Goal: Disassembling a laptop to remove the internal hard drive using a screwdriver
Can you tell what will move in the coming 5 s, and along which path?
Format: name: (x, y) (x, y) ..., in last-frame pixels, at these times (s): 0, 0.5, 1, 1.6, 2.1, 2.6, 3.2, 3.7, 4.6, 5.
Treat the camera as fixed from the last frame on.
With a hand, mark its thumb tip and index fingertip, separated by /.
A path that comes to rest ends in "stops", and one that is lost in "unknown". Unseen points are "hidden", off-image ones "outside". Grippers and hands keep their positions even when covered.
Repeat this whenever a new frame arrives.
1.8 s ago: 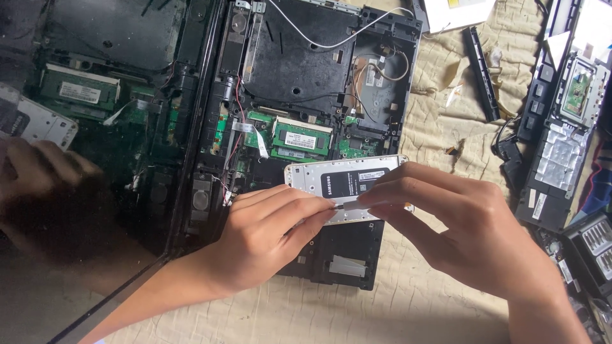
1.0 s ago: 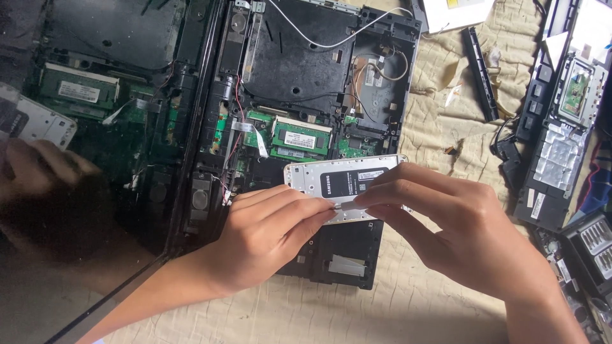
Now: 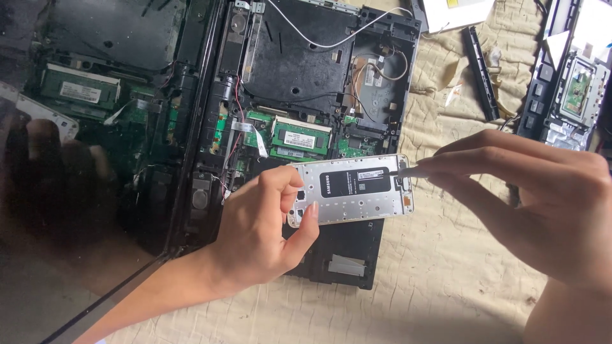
silver Samsung phone frame: (349, 191) (389, 177) stops
small white-handled screwdriver: (423, 171) (451, 170) (397, 203) hidden hidden hidden hidden hidden hidden hidden
left hand: (312, 207)/(300, 186) (317, 216)/(325, 226) (328, 202)/(338, 157) (322, 208)/(349, 188) (322, 209)/(347, 189) (323, 206)/(353, 186) (331, 219)/(351, 189) (330, 209)/(349, 190) (317, 210)/(348, 188) (318, 210)/(349, 187)
right hand: (424, 182)/(420, 172) (443, 161)/(432, 161) (376, 218)/(391, 210) (356, 220)/(367, 217) (351, 223)/(365, 220) (357, 227)/(352, 215) (343, 222)/(342, 208) (321, 242)/(341, 221) (339, 238)/(346, 231) (330, 225)/(329, 201)

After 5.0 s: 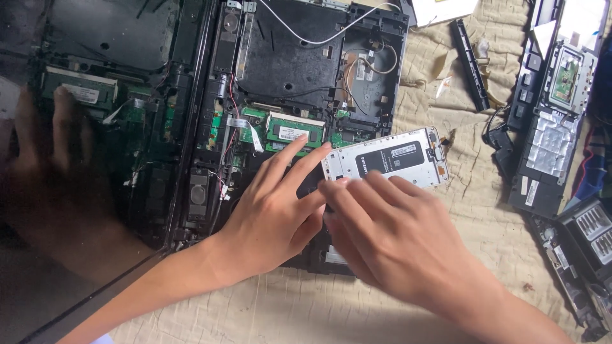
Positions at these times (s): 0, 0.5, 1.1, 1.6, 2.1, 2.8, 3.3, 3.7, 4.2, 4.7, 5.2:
left hand: (315, 203)/(344, 179) (314, 205)/(327, 193) (315, 203)/(341, 180) (314, 203)/(342, 180) (316, 202)/(343, 180) (315, 201)/(339, 180) (316, 204)/(338, 185) stops
right hand: (326, 215)/(324, 192) (343, 204)/(332, 180) (344, 209)/(347, 197) (368, 226)/(355, 230) (357, 235)/(350, 227) unknown

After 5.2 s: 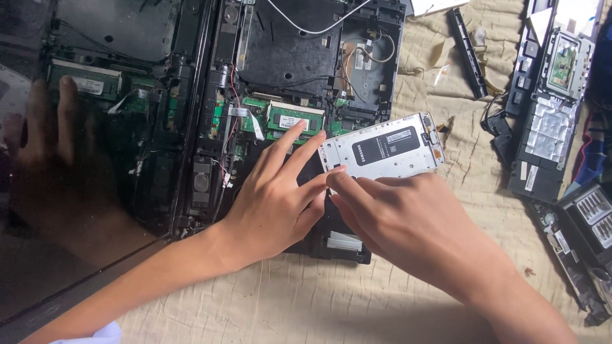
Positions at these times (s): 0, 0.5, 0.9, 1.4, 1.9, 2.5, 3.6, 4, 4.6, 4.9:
right hand: (338, 201)/(344, 189) (345, 202)/(352, 191) (342, 200)/(350, 194) (340, 201)/(345, 193) (345, 205)/(348, 206) (349, 208)/(345, 203) (345, 201)/(334, 183) (341, 211)/(335, 199) (351, 204)/(342, 193) (344, 215)/(340, 215)

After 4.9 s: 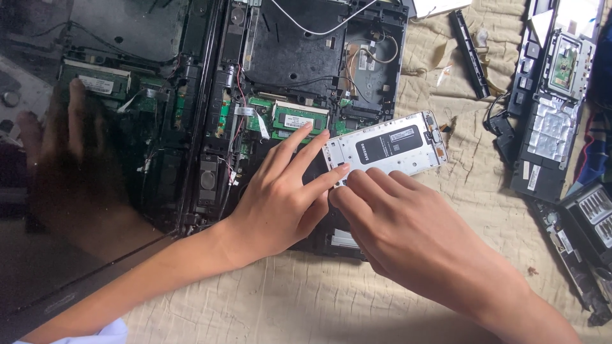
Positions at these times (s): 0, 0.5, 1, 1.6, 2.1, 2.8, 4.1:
left hand: (320, 187)/(346, 167) (322, 186)/(347, 164) (331, 185)/(345, 161) (335, 188)/(345, 162) (336, 185)/(345, 161) (338, 186)/(348, 160) (317, 185)/(329, 173)
right hand: (350, 211)/(347, 211) (383, 222)/(345, 205) (365, 227)/(345, 222) (356, 223)/(339, 192) (342, 198)/(344, 201) (353, 198)/(338, 177) (335, 180)/(345, 188)

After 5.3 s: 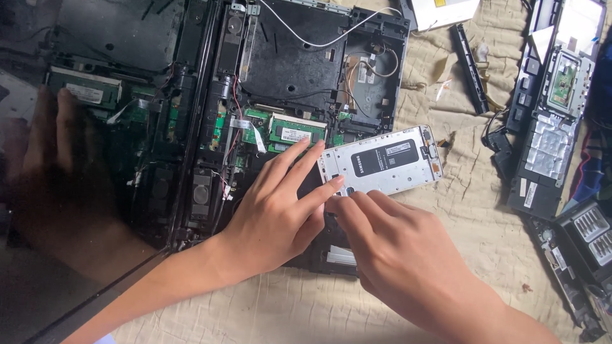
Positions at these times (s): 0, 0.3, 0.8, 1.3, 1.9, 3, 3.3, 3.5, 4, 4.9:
small white-handled screwdriver: hidden hidden hidden (324, 22) (273, 2) (264, 24) (265, 26) (268, 28) (277, 23) (363, 198)
left hand: (318, 200)/(340, 180) (319, 201)/(340, 181) (318, 200)/(338, 181) (320, 201)/(344, 183) (314, 200)/(345, 177) (317, 200)/(347, 177) (317, 200)/(346, 177) (316, 201)/(345, 178) (320, 199)/(338, 169) (339, 205)/(333, 193)
right hand: (377, 224)/(346, 217) (371, 237)/(341, 214) (349, 218)/(341, 213) (323, 24)/(305, 25) (271, 8)/outside (271, 25)/(272, 22) (274, 24)/(272, 25) (277, 20)/(275, 25) outside/(306, 58) (385, 186)/(398, 210)

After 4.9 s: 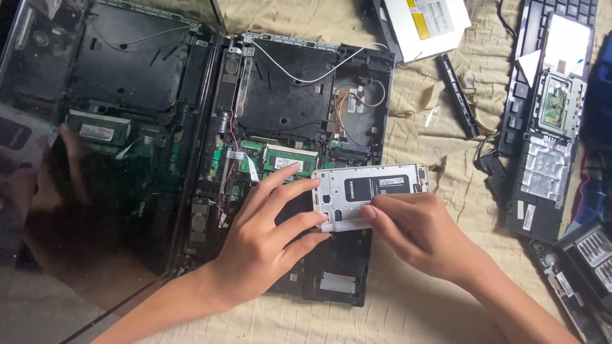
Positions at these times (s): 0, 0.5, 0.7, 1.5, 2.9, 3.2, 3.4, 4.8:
small white-handled screwdriver: (349, 225) (360, 220) (365, 215) (361, 219) (349, 235) (348, 235) stops
left hand: (325, 231)/(318, 220) (317, 228)/(302, 232) (297, 216)/(294, 231) (327, 231)/(312, 230) (329, 236)/(310, 234) stops
right hand: (368, 213)/(384, 236) (388, 218)/(385, 213) (378, 220)/(373, 210) (365, 228)/(364, 223) (362, 245)/(351, 237) (362, 245)/(349, 237) (364, 242)/(351, 236) (355, 249)/(339, 238)

